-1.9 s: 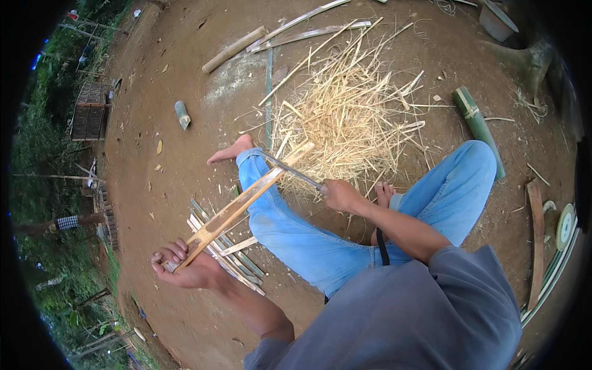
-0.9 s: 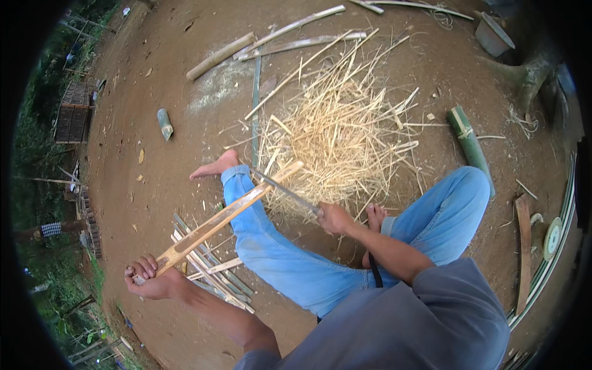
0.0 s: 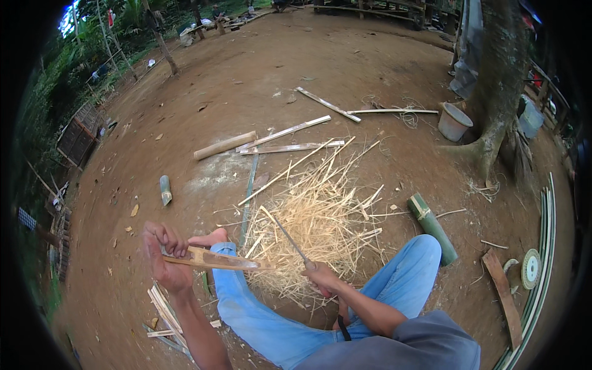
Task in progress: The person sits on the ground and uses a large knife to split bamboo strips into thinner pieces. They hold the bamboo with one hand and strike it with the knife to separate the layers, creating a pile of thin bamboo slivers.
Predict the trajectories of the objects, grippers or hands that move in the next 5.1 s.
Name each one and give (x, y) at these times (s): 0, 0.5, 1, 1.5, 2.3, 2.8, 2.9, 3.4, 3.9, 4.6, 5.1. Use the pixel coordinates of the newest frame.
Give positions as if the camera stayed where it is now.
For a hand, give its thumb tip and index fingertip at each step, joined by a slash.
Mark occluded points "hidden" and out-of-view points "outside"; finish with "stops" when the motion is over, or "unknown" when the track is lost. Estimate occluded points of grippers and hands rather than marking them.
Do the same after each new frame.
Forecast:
large knife with red-tipped handle: (296, 248) (308, 245) (276, 218) (294, 235) outside hidden hidden hidden outside (272, 220) (297, 170)
pale shaved bamboo slat: (213, 261) (197, 213) (211, 163) (211, 169) outside hidden hidden hidden outside (173, 311) (173, 311)
left hand: (145, 234)/(161, 242) (222, 223)/(226, 221) (233, 204)/(234, 207) (208, 206)/(217, 213) unknown
right hand: (303, 272)/(309, 276) (306, 264)/(310, 268) (276, 237)/(279, 240) (291, 257)/(296, 261) outside unknown

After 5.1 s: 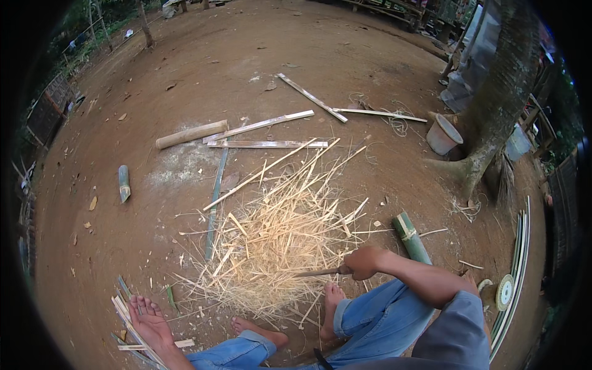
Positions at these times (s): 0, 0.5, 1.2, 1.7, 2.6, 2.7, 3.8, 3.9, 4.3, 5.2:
large knife with red-tipped handle: (327, 272) (394, 364) (369, 282) (299, 177) (339, 122) (340, 121) (431, 316) (443, 345) hidden outside
bamboo slat with dark green skin: (267, 144) (267, 144) (267, 144) (267, 144) (290, 109) (291, 110) hidden hidden hidden hidden
left hand: (132, 303)/(137, 295) outside (168, 307)/(172, 301) (232, 165)/(230, 167) (284, 116)/(286, 115) (285, 118)/(287, 117) (228, 358)/(197, 341) outside unknown
right hand: (358, 273)/(354, 272) (415, 367)/(409, 358) (388, 288)/(387, 283) (307, 179)/(312, 176) (345, 121)/(349, 122) (347, 121)/(350, 121) (454, 329)/(454, 311) (460, 357)/(462, 337) unknown

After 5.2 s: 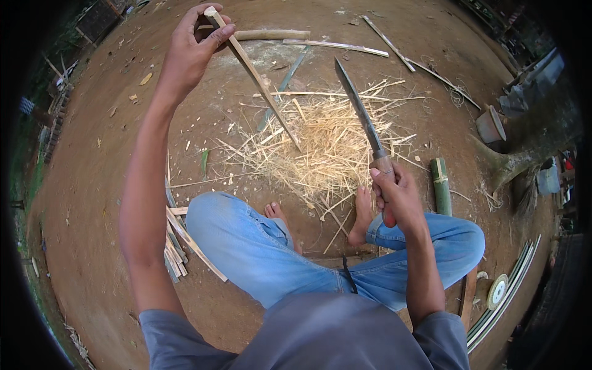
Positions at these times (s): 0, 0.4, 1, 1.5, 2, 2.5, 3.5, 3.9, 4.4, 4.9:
large knife with red-tipped handle: (366, 125) (330, 64) outside outside outside outside outside (514, 17) (456, 11) (414, 13)
bamboo slat with dark green skin: (258, 81) (267, 53) outside outside outside outside outside outside outside outside
left hand: (231, 24)/(223, 8) (257, 0)/outside outside outside outside unknown
right hand: (374, 168)/(374, 173) (325, 89)/(329, 96) (402, 5)/(405, 13) outside outside outside outside (531, 39)/(530, 45) (471, 36)/(472, 43) (427, 43)/(426, 48)

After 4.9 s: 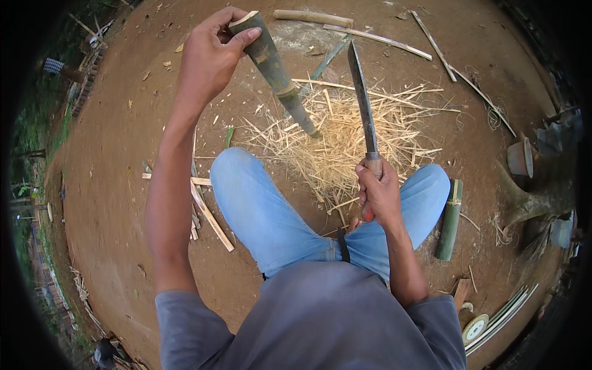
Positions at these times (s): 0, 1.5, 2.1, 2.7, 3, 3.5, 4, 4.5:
large knife with red-tipped handle: (366, 120) (373, 108) (425, 115) (393, 133) (409, 113) (435, 63) (449, 44) (446, 39)
bamboo slat with dark green skin: (283, 89) (242, 11) (317, 68) (314, 115) (340, 111) (389, 116) (415, 130) (412, 134)
left hand: (258, 31)/(255, 24) outside outside (293, 43)/(289, 32) (323, 38)/(318, 24) (380, 31)/(373, 13) (416, 46)/(409, 19) (415, 45)/(408, 17)
right hand: (360, 169)/(362, 170) (369, 189)/(374, 194) (412, 180)/(411, 189) (405, 171)/(383, 174) (426, 169)/(398, 169) (462, 159)/(427, 165) (488, 175)/(437, 180) (497, 180)/(444, 192)

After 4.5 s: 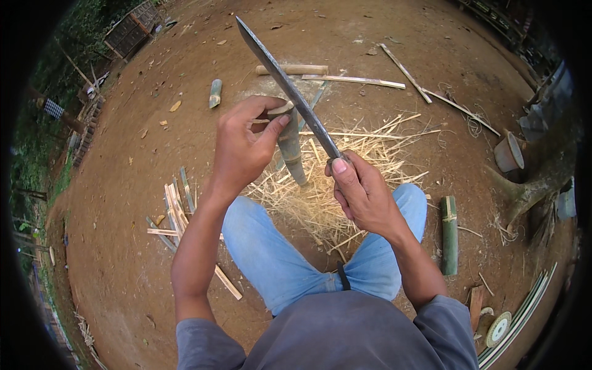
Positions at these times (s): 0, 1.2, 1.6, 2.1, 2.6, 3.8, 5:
large knife with red-tipped handle: (301, 106) (301, 90) (274, 108) (278, 124) (309, 128) (259, 222) (232, 228)
bamboo slat with dark green skin: (291, 154) (293, 82) (262, 88) (269, 104) (280, 95) (161, 199) (153, 224)
left hand: (284, 118)/(282, 105) (279, 68)/(271, 65) (243, 79)/(239, 76) (249, 90)/(247, 88) (257, 78)/(254, 76) (133, 153)/(132, 141) (146, 211)/(142, 204)
right hand: (337, 161)/(333, 181) (323, 107)/(328, 135) (290, 125)/(298, 143) (293, 137)/(301, 149) (310, 135)/(315, 143) (266, 224)/(270, 235) (235, 250)/(238, 246)

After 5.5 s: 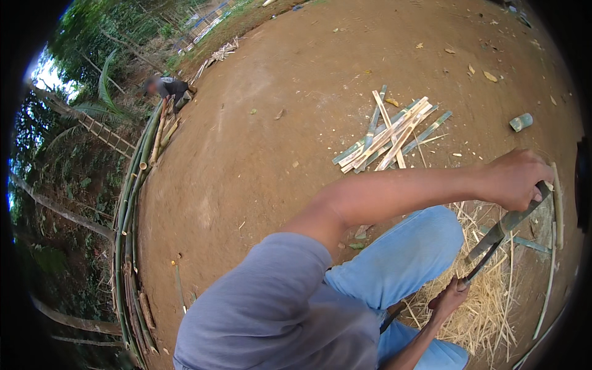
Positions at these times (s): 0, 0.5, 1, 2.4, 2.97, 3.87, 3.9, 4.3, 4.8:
large knife with red-tipped handle: (479, 266) (494, 268) (499, 281) (409, 309) (397, 322) (480, 275) (493, 267) (516, 276) (522, 291)
bamboo slat with dark green skin: (505, 225) (545, 217) (540, 246) (375, 264) (299, 330) (506, 228) (519, 223) (549, 253) (554, 268)
left hand: (534, 201)/(542, 188) (555, 195)/(558, 186) (552, 216)/(554, 203) (428, 182)/(425, 145) (354, 342)/(359, 288) (541, 199)/(538, 185) (547, 195)/(544, 185) (571, 225)/(570, 214) unknown
right hand: (456, 278)/(457, 283) (479, 281)/(478, 281) (490, 286)/(487, 287) (412, 296)/(405, 302) (394, 315)/(388, 321) (462, 276)/(460, 282) (475, 272)/(473, 278) (502, 285)/(499, 289) (510, 298)/(506, 302)

